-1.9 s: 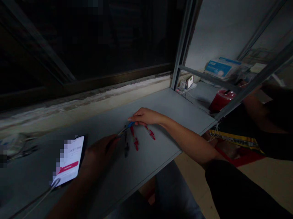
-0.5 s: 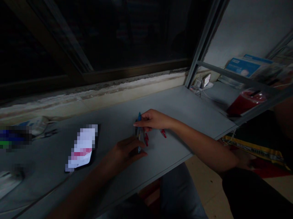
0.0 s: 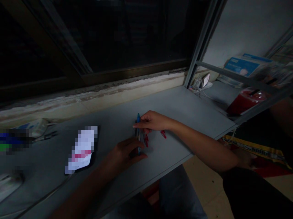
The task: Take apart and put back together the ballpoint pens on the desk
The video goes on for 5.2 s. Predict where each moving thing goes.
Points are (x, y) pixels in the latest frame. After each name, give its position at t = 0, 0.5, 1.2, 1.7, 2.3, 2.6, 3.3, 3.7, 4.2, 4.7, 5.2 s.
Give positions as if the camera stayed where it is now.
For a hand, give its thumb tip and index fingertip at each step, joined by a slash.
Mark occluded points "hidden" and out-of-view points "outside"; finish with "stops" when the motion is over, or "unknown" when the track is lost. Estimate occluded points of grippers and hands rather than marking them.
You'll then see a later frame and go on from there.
blue ballpoint pen: (138, 133) (146, 126) (155, 130) stops
red ballpoint pen: (146, 137) (146, 137) (146, 137) (137, 125) (136, 125) (133, 126) (131, 125) (134, 123) (134, 124) (133, 128) (132, 127)
left hand: (146, 155)/(143, 151) (146, 156)/(148, 142) (139, 142)/(141, 140) (141, 144)/(134, 136) (131, 137)/(133, 130) (127, 132)/(131, 136) (125, 131)/(128, 130) (130, 133)/(131, 132) (130, 134)/(132, 135) stops
right hand: (132, 128)/(144, 131) (139, 119)/(149, 124) (143, 136)/(141, 136) (133, 133)/(132, 119) (134, 114)/(149, 123) (132, 126)/(141, 123) (139, 114)/(141, 112) (142, 105)/(142, 105) (142, 105)/(142, 104) (138, 115)/(143, 116) (139, 115)/(145, 116)

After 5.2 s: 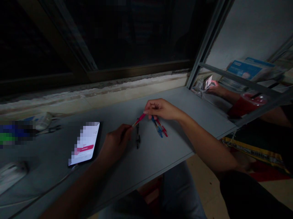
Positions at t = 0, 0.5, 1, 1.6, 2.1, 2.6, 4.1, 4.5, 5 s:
red ballpoint pen: (136, 123) (137, 123) (138, 123) (142, 129) (142, 130) (142, 131) (140, 129) (143, 130) (150, 127)
left hand: (132, 129)/(133, 132) (133, 131)/(134, 130) (133, 130)/(134, 131) (147, 150)/(147, 144) (148, 152)/(146, 146) (149, 154)/(146, 146) (148, 150)/(145, 148) (148, 151)/(147, 143) (135, 137)/(130, 142)
right hand: (142, 112)/(147, 113) (141, 111)/(151, 119) (138, 113)/(148, 118) (137, 117)/(146, 121) (137, 119)/(145, 124) (137, 120)/(145, 125) (135, 124)/(143, 127) (138, 122)/(146, 126) (145, 117)/(151, 118)

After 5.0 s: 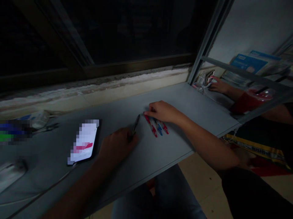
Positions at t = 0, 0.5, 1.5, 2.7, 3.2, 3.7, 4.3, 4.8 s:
red ballpoint pen: (151, 125) (146, 129) stops
black ballpoint pen: (135, 128) (138, 122) (141, 123) (137, 116) (134, 119) (135, 123) (135, 125) (141, 132)
left hand: (135, 135)/(130, 140) (137, 132)/(136, 137) (136, 131)/(139, 139) (133, 129)/(135, 131) (133, 129)/(136, 131) (133, 129)/(135, 131) (134, 130)/(135, 134) (149, 158)/(145, 147)
right hand: (146, 114)/(152, 116) (134, 117)/(148, 126) (137, 123)/(148, 121) (143, 109)/(144, 103) (140, 114)/(142, 110) (141, 114)/(148, 118) (140, 116)/(149, 121) (135, 115)/(147, 122)

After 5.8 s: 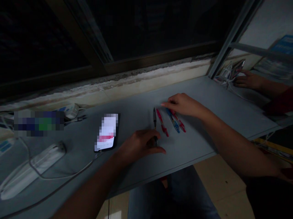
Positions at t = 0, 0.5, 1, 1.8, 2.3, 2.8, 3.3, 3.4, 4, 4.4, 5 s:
red ballpoint pen: (179, 122) (180, 122) (176, 125) (170, 126) (169, 126) (166, 122) (152, 122) (152, 121) (157, 124) (155, 121) (153, 119)
left hand: (166, 153)/(160, 142) (163, 149)/(157, 140) (164, 153)/(157, 144) (162, 148)/(163, 140) (159, 144)/(162, 140) (159, 138)/(161, 130) (151, 126)/(153, 121) (151, 126)/(153, 119) (155, 127)/(159, 133) (151, 123)/(155, 130) (150, 122)/(153, 126)
right hand: (161, 105)/(171, 111) (171, 112)/(174, 115) (167, 114)/(169, 115) (163, 116)/(163, 115) (162, 115)/(162, 113) (160, 114)/(162, 112) (150, 111)/(164, 126) (151, 109)/(165, 123) (153, 114)/(169, 125) (156, 115)/(162, 119) (158, 113)/(161, 116)

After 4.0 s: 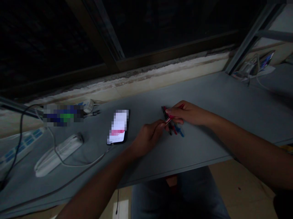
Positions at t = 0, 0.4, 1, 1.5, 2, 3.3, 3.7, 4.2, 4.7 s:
red ballpoint pen: (168, 121) (165, 119) (163, 116) (164, 113) (165, 113) (164, 116) (164, 116) (170, 124) (170, 126)
left hand: (165, 124)/(169, 131) (161, 121)/(165, 128) (159, 120)/(163, 123) (160, 120)/(162, 121) (160, 120)/(161, 121) (159, 121)/(159, 124) (159, 122)/(159, 118) (173, 145)/(171, 136) (175, 153)/(169, 142)
right hand: (163, 111)/(179, 123) (167, 113)/(172, 117) (168, 110)/(171, 114) (170, 103)/(170, 101) (167, 106)/(168, 104) (167, 110)/(175, 114) (165, 106)/(178, 114) (163, 107)/(173, 113) (163, 114)/(174, 117)

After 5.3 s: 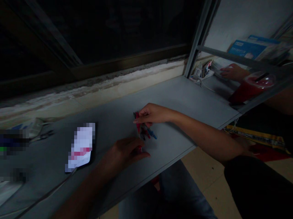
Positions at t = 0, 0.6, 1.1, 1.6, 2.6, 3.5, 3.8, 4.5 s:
blue ballpoint pen: (150, 131) (150, 131) (150, 131) (150, 131) (137, 121) (137, 118) (137, 116) (136, 114)
red ballpoint pen: (139, 132) (140, 132) (143, 130) (155, 123) (158, 127) stops
left hand: (148, 154)/(143, 150) (148, 153)/(143, 150) (146, 156)/(145, 143) (144, 145)/(144, 143) (140, 136)/(140, 134) (133, 133)/(134, 127) (128, 129)/(133, 135) (129, 128)/(132, 131)
right hand: (132, 125)/(144, 126) (131, 125)/(143, 126) (134, 118)/(144, 122) (143, 113)/(148, 112) (137, 121)/(138, 117) (131, 107)/(147, 119) (130, 119)/(143, 117) (138, 112)/(140, 105)

